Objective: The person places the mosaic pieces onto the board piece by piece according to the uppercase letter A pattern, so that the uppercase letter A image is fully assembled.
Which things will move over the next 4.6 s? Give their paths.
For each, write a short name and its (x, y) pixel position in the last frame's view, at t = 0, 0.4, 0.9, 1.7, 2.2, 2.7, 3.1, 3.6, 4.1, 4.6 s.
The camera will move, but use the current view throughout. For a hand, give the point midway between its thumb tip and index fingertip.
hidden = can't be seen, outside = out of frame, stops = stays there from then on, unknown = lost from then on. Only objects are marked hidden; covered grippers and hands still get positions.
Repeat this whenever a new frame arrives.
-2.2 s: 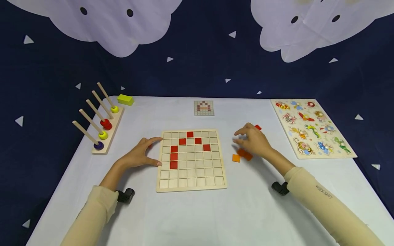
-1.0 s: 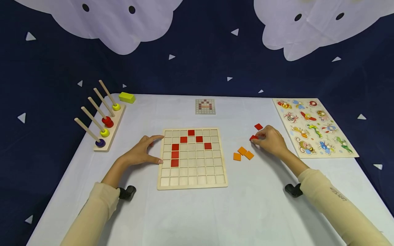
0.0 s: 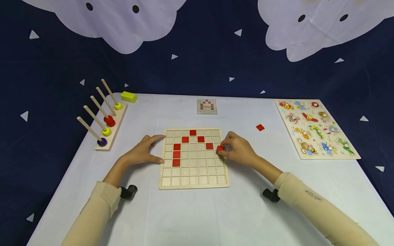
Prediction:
red square mosaic tile: (220, 149) (210, 152) stops
red square mosaic tile: (260, 127) (260, 127) (260, 127) (260, 127) (260, 127) (259, 130) (251, 136) (229, 151) (215, 160) (211, 161)
right hand: (221, 151) (212, 154) (210, 154) (249, 132) (261, 129) (262, 130) (252, 137) (231, 153) (216, 163) (212, 164)

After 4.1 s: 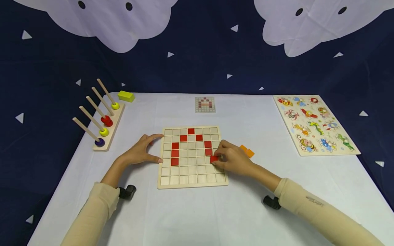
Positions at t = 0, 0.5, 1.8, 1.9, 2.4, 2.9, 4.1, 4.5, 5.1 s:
orange square mosaic tile: hidden hidden (237, 156) (236, 157) (224, 154) (207, 154) (183, 154) stops
right hand: (215, 162) (210, 162) (237, 158) (236, 158) (224, 156) (207, 155) (183, 155) (190, 154) (237, 151)

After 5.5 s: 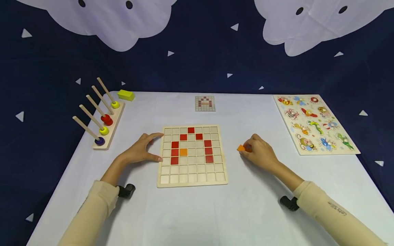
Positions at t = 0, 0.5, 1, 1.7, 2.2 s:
orange square mosaic tile: (241, 148) (224, 148) (203, 150) (192, 151) (191, 152)
right hand: (243, 150) (226, 150) (205, 151) (194, 152) (192, 154)

